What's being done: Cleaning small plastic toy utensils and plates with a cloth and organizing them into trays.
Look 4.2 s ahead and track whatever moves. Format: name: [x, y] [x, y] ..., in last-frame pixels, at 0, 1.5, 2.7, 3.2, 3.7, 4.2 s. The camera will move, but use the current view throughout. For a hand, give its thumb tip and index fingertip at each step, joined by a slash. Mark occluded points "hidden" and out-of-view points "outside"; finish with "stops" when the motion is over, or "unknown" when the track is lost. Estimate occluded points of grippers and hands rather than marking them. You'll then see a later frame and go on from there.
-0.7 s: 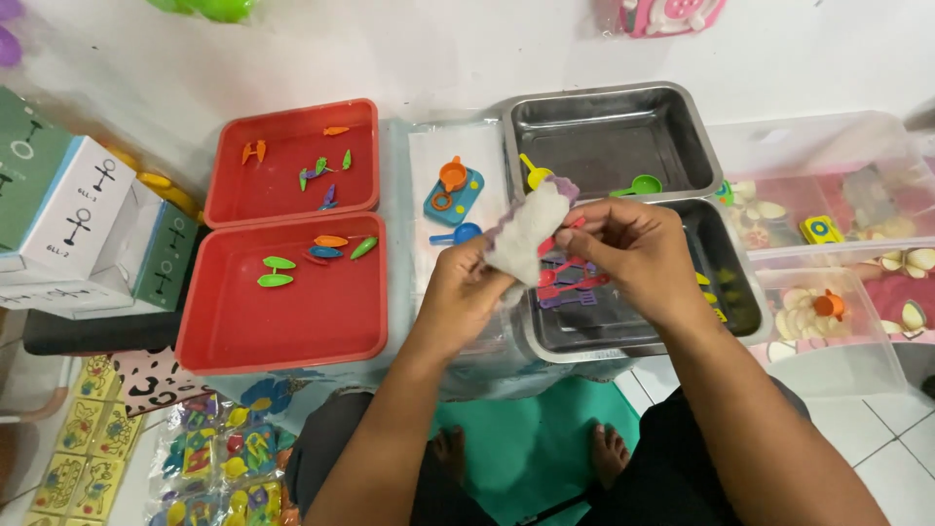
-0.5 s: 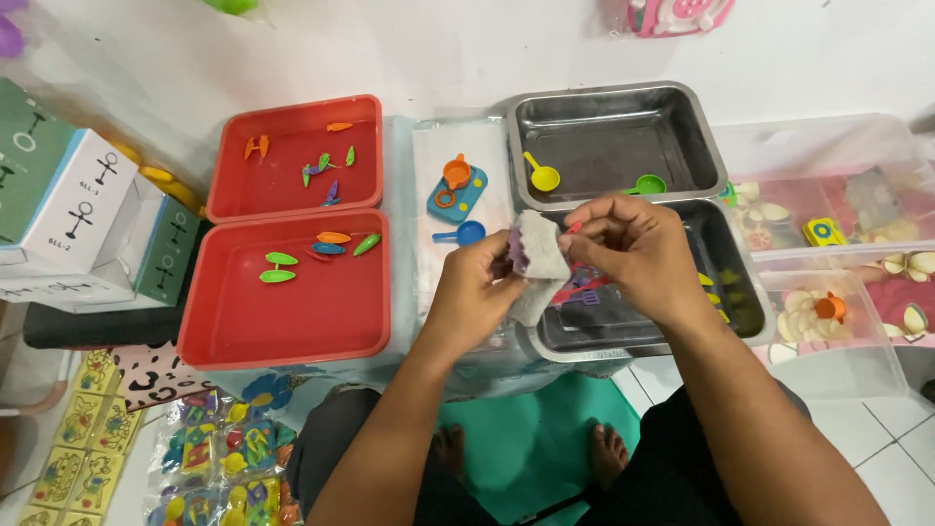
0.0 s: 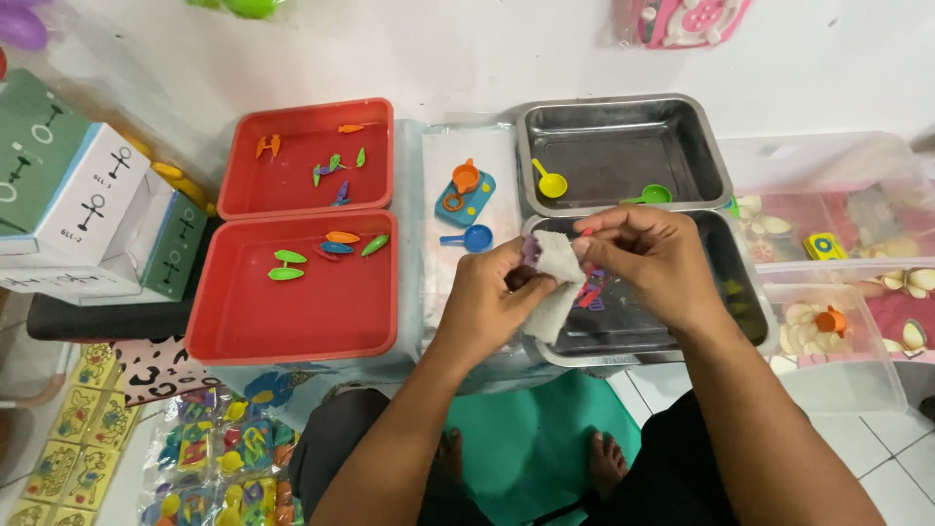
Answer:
grey cloth with purple scalloped edge: [554, 281] [540, 255] [535, 260] [533, 248] [533, 249] [539, 252]
red toy utensil set: [587, 272] [576, 269] [575, 238] [587, 219] [578, 227] [574, 222]
left hand: [561, 277]/[548, 280] [540, 244]/[541, 244] [544, 257]/[548, 253] [535, 240]/[541, 229] [551, 250]/[538, 228] [553, 249]/[544, 228]
right hand: [578, 247]/[581, 230] [572, 267]/[567, 229] [573, 248]/[580, 229] [589, 235]/[598, 221] [558, 265]/[570, 240] [557, 264]/[569, 230]

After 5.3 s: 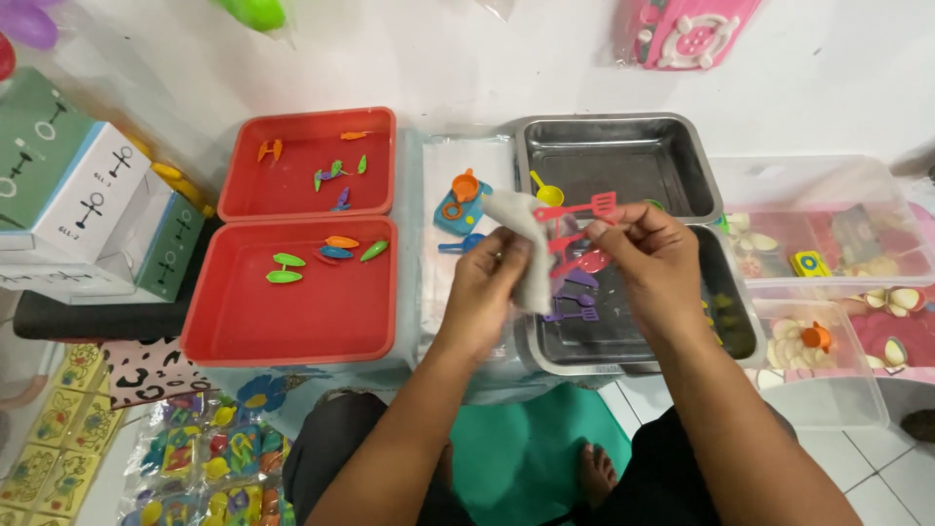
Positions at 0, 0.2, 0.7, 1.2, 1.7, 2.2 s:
grey cloth with purple scalloped edge: [523, 245] [533, 264] [532, 269] [506, 247] [381, 210] [387, 201]
red toy utensil set: [576, 237] [574, 250] [574, 254] [581, 229] [475, 277] [454, 259]
left hand: [524, 242]/[534, 234] [548, 259]/[539, 245] [548, 270]/[548, 251] [520, 238]/[509, 233] [394, 197]/[379, 188] [402, 195]/[389, 185]
right hand: [594, 228]/[602, 220] [559, 255]/[573, 246] [576, 246]/[587, 240] [605, 223]/[611, 217] [507, 269]/[509, 248] [613, 216]/[616, 203]

